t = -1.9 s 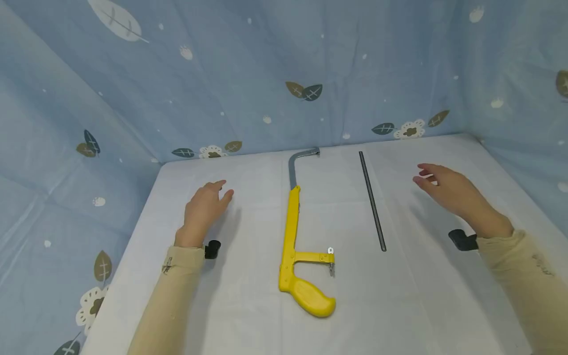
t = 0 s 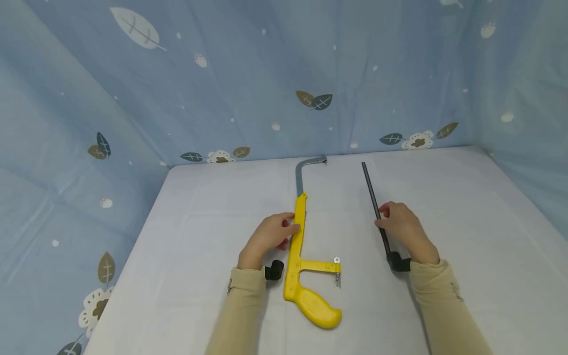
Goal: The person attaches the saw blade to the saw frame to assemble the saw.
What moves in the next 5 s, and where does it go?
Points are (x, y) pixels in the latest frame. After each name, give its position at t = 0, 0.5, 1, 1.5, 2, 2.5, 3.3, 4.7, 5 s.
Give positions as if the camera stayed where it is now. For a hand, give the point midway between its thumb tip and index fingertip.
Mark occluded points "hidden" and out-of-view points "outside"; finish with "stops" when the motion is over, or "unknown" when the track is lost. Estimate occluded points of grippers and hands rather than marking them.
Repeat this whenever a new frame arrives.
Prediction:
dark metal saw blade: (376, 210) (371, 208) (370, 209) (373, 208) (370, 191) (351, 204) (338, 209) stops
right hand: (379, 217) (377, 218) (375, 217) (377, 210) (372, 198) (353, 206) (338, 211) stops

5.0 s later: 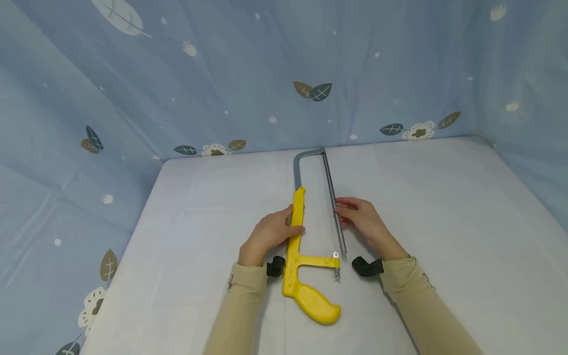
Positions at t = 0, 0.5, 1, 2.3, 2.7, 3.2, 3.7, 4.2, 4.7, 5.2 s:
right hand: (335, 206) (332, 207) (332, 208) (336, 204) (337, 206) (331, 212) (337, 246) (341, 267) (338, 275) (339, 279)

